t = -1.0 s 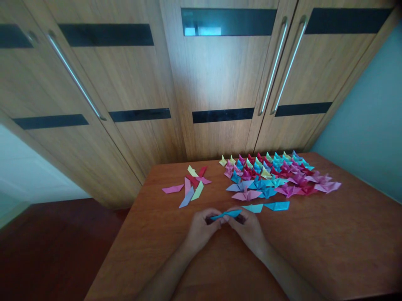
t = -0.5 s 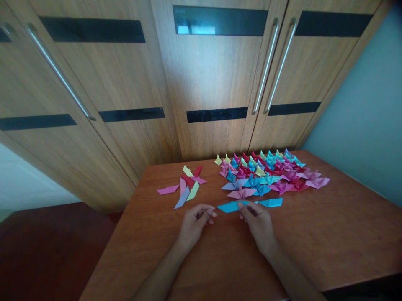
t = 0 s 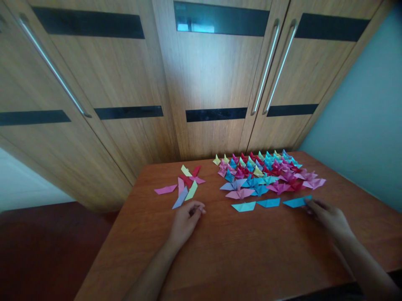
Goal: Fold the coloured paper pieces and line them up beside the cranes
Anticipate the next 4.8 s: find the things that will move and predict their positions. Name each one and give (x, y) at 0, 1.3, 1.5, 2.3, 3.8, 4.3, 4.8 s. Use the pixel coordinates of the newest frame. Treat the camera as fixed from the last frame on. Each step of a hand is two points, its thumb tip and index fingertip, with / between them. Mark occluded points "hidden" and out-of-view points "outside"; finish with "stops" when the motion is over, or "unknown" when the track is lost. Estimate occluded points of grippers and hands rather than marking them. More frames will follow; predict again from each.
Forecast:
lavender folded paper piece: (180, 198) (180, 198) (180, 198) (180, 197) (195, 192) (208, 201) (212, 201)
left hand: (202, 207)/(205, 208) (203, 209)/(206, 211) (203, 210)/(207, 212) (183, 197)/(182, 189) (194, 197)/(195, 199) (208, 206)/(209, 210) (208, 205)/(211, 209)

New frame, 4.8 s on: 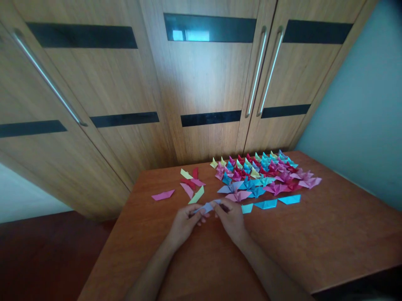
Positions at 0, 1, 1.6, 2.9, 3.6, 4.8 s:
lavender folded paper piece: (207, 207) (316, 199) (311, 195) stops
magenta folded paper piece: (163, 196) (163, 196) (163, 196) (167, 197) (199, 207) (283, 217)
left hand: (205, 210)/(208, 214) (197, 207)/(199, 212) (197, 207)/(199, 213) (167, 200)/(167, 196) (202, 209)/(203, 209) (207, 213)/(208, 217)
right hand: (214, 203)/(214, 210) (320, 193)/(331, 200) (312, 194)/(323, 201) (201, 214)/(202, 220) (206, 210)/(205, 208) (291, 215)/(289, 213)

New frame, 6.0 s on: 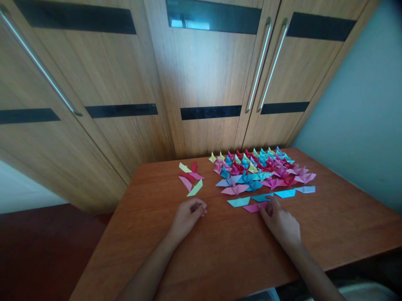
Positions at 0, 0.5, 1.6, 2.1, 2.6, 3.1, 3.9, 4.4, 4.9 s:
red folded paper piece: (188, 177) (188, 177) (188, 177) (189, 178) (185, 175) (195, 163) (248, 213) (287, 202) (280, 205)
left hand: (206, 205)/(206, 209) (203, 201)/(203, 204) (187, 183)/(192, 176) (186, 180)/(187, 178) (179, 177)/(184, 174) (192, 169)/(192, 170) (242, 218)/(243, 222) (210, 203)/(211, 207) (206, 204)/(208, 206)
right hand: (262, 206)/(266, 201) (257, 208)/(256, 205) (245, 215)/(241, 216) (245, 215)/(241, 215) (245, 214)/(241, 215) (248, 211)/(245, 212) (250, 212)/(247, 219) (294, 201)/(294, 199) (286, 202)/(292, 201)

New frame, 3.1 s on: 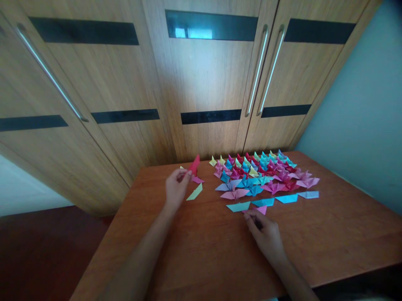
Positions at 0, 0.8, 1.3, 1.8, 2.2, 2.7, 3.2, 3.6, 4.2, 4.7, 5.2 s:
red folded paper piece: (193, 167) (246, 219) (288, 208) (282, 210) stops
light pink folded paper piece: (179, 189) (179, 189) (179, 189) (179, 189) (179, 189) (179, 189) (179, 189) (179, 189) (179, 188) (179, 186) (183, 180)
left hand: (192, 174)/(191, 174) (241, 223)/(242, 228) (209, 208)/(211, 211) (205, 208)/(207, 211) (206, 209)/(208, 211) (206, 209)/(208, 211) (207, 210)/(208, 212) (205, 208)/(207, 210) (175, 191)/(178, 187) (176, 189)/(176, 190) (184, 184)/(185, 188)
right hand: (248, 216)/(245, 217) (249, 218)/(247, 225) (296, 207)/(296, 205) (288, 207)/(294, 207) (287, 205)/(294, 207) (289, 206)/(290, 203) (270, 211)/(267, 205) (270, 211)/(267, 204) (236, 223)/(229, 217) (237, 222)/(230, 222) (237, 221)/(230, 221)

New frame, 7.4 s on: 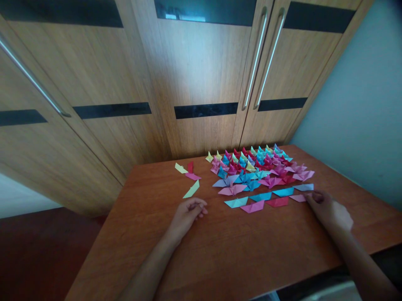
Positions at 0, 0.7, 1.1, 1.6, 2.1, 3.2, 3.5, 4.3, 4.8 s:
light green folded paper piece: (192, 190) (192, 190) (192, 190) (191, 190) (189, 189) (216, 214) (220, 211) (257, 207) (318, 210)
left hand: (205, 205)/(207, 205) (205, 205)/(207, 206) (204, 204)/(207, 205) (191, 197)/(191, 191) (190, 192)/(190, 189) (220, 213)/(221, 223) (217, 213)/(221, 218) (211, 208)/(211, 212) (200, 199)/(202, 202)
right hand: (306, 195)/(313, 194) (308, 196)/(315, 193) (296, 194)/(296, 190) (215, 219)/(209, 222) (216, 220)/(210, 223) (221, 211)/(219, 217) (225, 206)/(222, 216) (265, 204)/(263, 210) (324, 210)/(328, 208)

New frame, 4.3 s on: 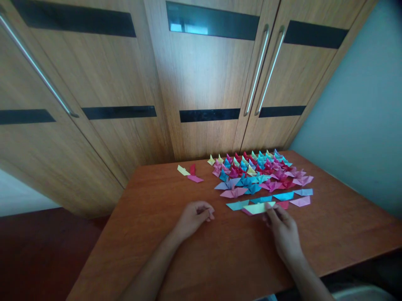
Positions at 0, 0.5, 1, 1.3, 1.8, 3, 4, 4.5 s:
light green folded paper piece: (259, 207) (317, 213) (318, 207) stops
yellow folded paper piece: (183, 171) (183, 171) (183, 171) (183, 171) (183, 171) (182, 173) (183, 184) (232, 214)
left hand: (213, 210)/(214, 213) (203, 201)/(204, 203) (203, 200)/(204, 203) (203, 200)/(204, 203) (201, 199)/(203, 201) (184, 176)/(183, 170) (184, 185)/(183, 184) (232, 215)/(231, 215)
right hand: (266, 207)/(264, 213) (323, 214)/(326, 213) (326, 205)/(330, 206) (325, 205)/(329, 203) (324, 205)/(324, 201) (223, 228)/(215, 229) (224, 222)/(220, 224) (232, 214)/(232, 215)

